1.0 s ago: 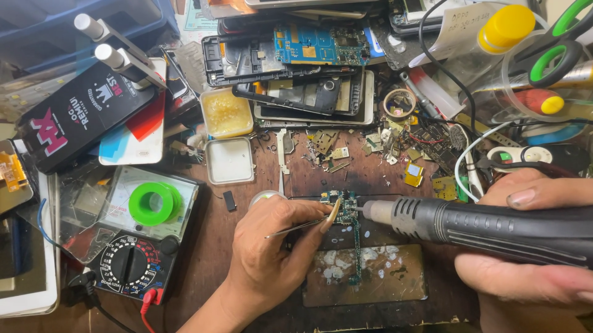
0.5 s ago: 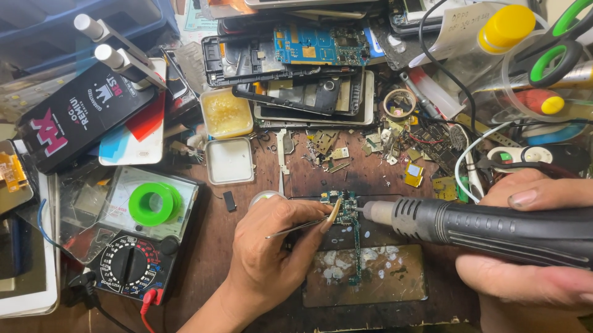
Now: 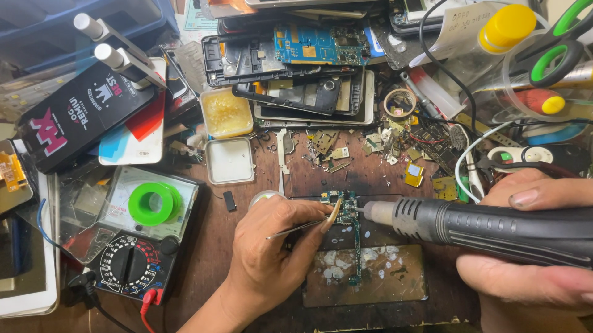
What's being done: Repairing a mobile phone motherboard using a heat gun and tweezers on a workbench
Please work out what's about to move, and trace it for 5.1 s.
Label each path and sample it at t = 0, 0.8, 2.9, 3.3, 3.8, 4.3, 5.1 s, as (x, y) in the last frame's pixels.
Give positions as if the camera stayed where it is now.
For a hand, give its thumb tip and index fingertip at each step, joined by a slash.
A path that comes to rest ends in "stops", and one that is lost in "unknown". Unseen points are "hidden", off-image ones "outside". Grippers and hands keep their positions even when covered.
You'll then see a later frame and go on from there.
metal tweezers: (297, 228) (297, 229) (285, 230) (289, 230) (281, 220) (286, 221) (286, 224)
left hand: (327, 222)/(324, 217) (327, 222)/(324, 218) (320, 222)/(310, 219) (323, 221)/(315, 217) (313, 219)/(294, 209) (312, 220)/(295, 215) (316, 223)/(297, 219)
right hand: (555, 221)/(573, 295) (568, 224)/(576, 290) outside/(543, 242) outside/(567, 231) outside/(562, 234) (590, 274)/(563, 230) outside/(559, 234)

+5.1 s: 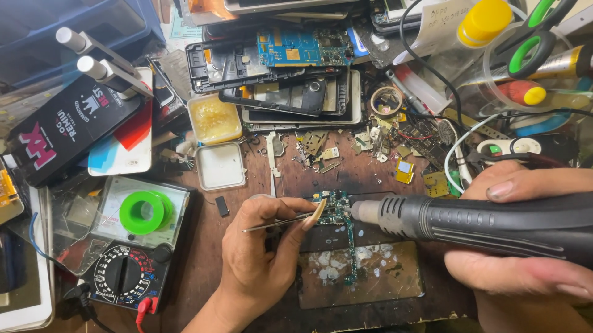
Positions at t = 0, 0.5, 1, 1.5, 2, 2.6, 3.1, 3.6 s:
metal tweezers: (277, 223) (276, 223) (278, 224) (279, 223) (282, 223) (282, 223) (282, 223) (258, 223)
left hand: (307, 221)/(287, 217) (309, 222)/(287, 216) (309, 221)/(289, 216) (309, 221)/(291, 218) (313, 219)/(296, 214) (312, 220)/(294, 220) (312, 221)/(293, 220) (296, 217)/(269, 216)
right hand: (590, 278)/(543, 219) (583, 270)/(544, 215) (573, 257)/(570, 201) (574, 244)/(567, 225) (588, 264)/(545, 216) (577, 249)/(569, 204) (571, 233)/(558, 215) (555, 211)/(562, 188)

